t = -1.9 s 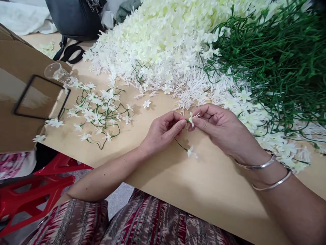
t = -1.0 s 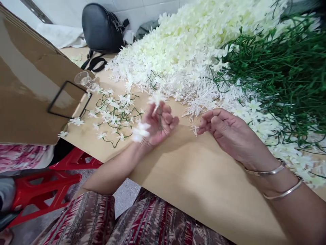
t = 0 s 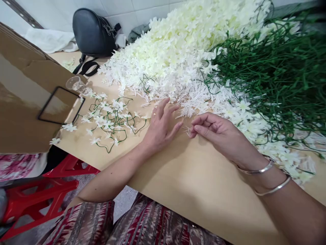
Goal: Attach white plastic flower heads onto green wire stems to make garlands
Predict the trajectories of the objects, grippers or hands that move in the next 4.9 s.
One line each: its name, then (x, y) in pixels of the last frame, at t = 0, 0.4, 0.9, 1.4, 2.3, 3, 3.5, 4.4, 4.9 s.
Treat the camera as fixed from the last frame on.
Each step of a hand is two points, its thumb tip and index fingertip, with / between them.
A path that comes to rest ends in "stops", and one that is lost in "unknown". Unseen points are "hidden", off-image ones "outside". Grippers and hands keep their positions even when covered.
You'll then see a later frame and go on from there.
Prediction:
white flower head: (171, 118) (184, 123) (184, 122) (180, 118) (190, 123) (194, 123) (205, 116) (210, 111) (227, 102)
white flower head: hidden hidden hidden hidden hidden hidden hidden (191, 111) (186, 151)
white plastic stamen: hidden hidden (196, 127) (205, 115) (195, 123) (196, 126) (204, 118) (211, 112) (229, 104)
left hand: (184, 126)/(181, 110) (180, 123)/(185, 118) (182, 123)/(180, 124) (187, 120)/(179, 121) (193, 125)/(191, 126) (192, 131)/(193, 126) (175, 112)/(174, 106) (189, 104)/(183, 106) (199, 109)/(203, 106)
right hand: (193, 125)/(193, 124) (198, 124)/(199, 125) (204, 124)/(200, 130) (209, 118)/(202, 117) (195, 126)/(190, 128) (197, 126)/(198, 127) (206, 117)/(207, 115) (210, 109)/(211, 110) (223, 102)/(226, 103)

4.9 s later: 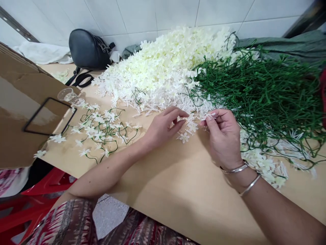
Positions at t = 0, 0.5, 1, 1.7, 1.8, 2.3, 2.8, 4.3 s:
green wire stem: hidden (207, 92) (175, 141) (174, 148) (173, 149) (175, 150) (178, 152) (182, 152)
white flower head: (208, 116) (212, 112) (192, 125) (188, 132) (187, 133) stops
white plastic stamen: (212, 116) (215, 113) (195, 125) (193, 131) (192, 133) (191, 133) stops
left hand: (186, 120)/(190, 118) (192, 96)/(196, 96) (182, 127)/(181, 125) (184, 130)/(182, 130) (185, 131)/(183, 132) (187, 132)/(183, 134) stops
right hand: (207, 115)/(209, 116) (206, 114)/(209, 114) (190, 126)/(193, 125) (187, 132)/(188, 130) (185, 132)/(187, 131) stops

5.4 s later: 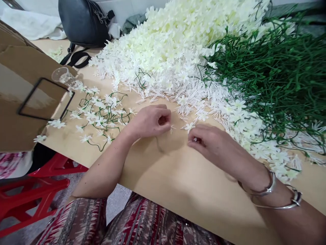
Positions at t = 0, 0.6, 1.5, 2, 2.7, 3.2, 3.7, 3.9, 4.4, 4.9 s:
green wire stem: (162, 135) (167, 153) (167, 153) (167, 153) (167, 153) (167, 153) (167, 153) (167, 153) (183, 152) (182, 136)
white flower head: (171, 128) (170, 135) (170, 135) (170, 135) hidden hidden hidden hidden hidden hidden
white flower head: hidden (180, 103) (184, 108) (184, 110) (196, 116) (199, 115) (196, 114) (197, 115) (214, 104) (219, 104)
white plastic stamen: hidden hidden hidden (196, 119) (202, 119) (202, 118) (199, 113) (201, 118) (213, 112) (227, 105)
left hand: (166, 124)/(164, 126) (186, 109)/(180, 110) (183, 109)/(181, 109) (185, 110)/(182, 110) (200, 117)/(194, 117) (198, 115)/(194, 115) (199, 115)/(191, 115) (199, 117)/(195, 117) (189, 160)/(186, 149) (180, 132)/(174, 136)
right hand: (189, 141)/(190, 147) (191, 123)/(187, 118) (199, 120)/(196, 124) (198, 120)/(194, 124) (200, 118)/(200, 117) (193, 119)/(198, 103) (190, 122)/(199, 106) (193, 120)/(196, 113) (214, 106)/(217, 110) (214, 104)/(220, 105)

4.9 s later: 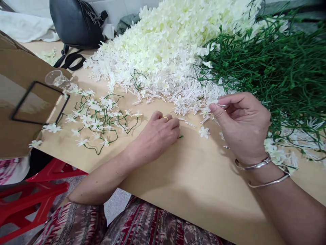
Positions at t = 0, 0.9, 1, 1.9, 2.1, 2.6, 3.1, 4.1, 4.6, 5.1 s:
green wire stem: (179, 137) (173, 121) (173, 121) (182, 115) (182, 112) (188, 122) stops
white flower head: (214, 105) (201, 113) (201, 113) (201, 113) (201, 114) (197, 122) (196, 123) (193, 122) stops
white plastic stamen: (222, 105) (208, 114) (207, 114) (209, 111) (208, 110) (202, 118) (201, 118) stops
left hand: (178, 133)/(172, 137) (164, 119)/(165, 125) (164, 119)/(165, 124) (182, 121)/(183, 116) (186, 118)/(183, 114) (189, 124)/(189, 122) stops
right hand: (210, 105)/(216, 106) (199, 114)/(204, 115) (199, 114)/(203, 115) (198, 113)/(205, 112) (198, 113)/(202, 112) (195, 118)/(196, 120) (195, 119)/(195, 120) (189, 121)/(191, 122) stops

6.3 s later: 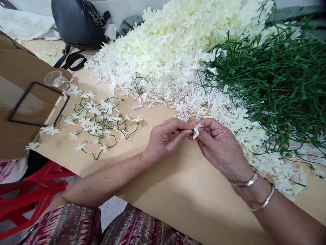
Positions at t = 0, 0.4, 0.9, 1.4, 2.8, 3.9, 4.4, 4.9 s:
green wire stem: (193, 131) (192, 131) (162, 124) (138, 119) stops
white flower head: hidden hidden hidden hidden (206, 115) (205, 121) (214, 119) (213, 123)
left hand: (195, 133)/(193, 133) (195, 134)/(192, 136) (167, 119)/(163, 120) (177, 119)/(178, 116) (214, 112)/(204, 112) (215, 121)/(200, 123) (230, 127)/(207, 124) (222, 128)/(204, 120)
right hand: (193, 129)/(196, 129) (193, 131)/(196, 130) (227, 117)/(223, 118) (185, 135)/(187, 132) (211, 118)/(218, 115) (208, 121)/(203, 118) (212, 119)/(216, 119) (212, 123)/(208, 117)

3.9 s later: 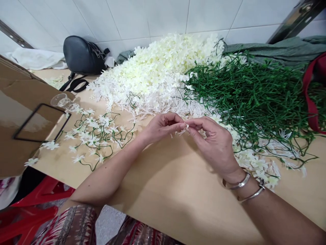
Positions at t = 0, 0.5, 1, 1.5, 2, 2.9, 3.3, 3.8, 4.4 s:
green wire stem: hidden hidden hidden hidden hidden hidden hidden (167, 95) (183, 145)
white flower head: (186, 127) (190, 124) (190, 127) (203, 117) (220, 109) (221, 105) (217, 108) (215, 109) (187, 131)
left hand: (191, 126)/(184, 129) (199, 129)/(188, 129) (195, 131)/(185, 126) (183, 131)/(183, 129) (195, 126)/(194, 121) (176, 109)/(181, 109) (179, 96)/(179, 87) (160, 92)/(165, 91) (181, 135)/(181, 132)
right hand: (188, 127)/(184, 124) (188, 124)/(193, 125) (187, 127)/(186, 123) (199, 116)/(201, 119) (221, 106)/(224, 111) (221, 104)/(223, 108) (219, 105)/(219, 110) (213, 109)/(216, 113) (188, 130)/(190, 130)

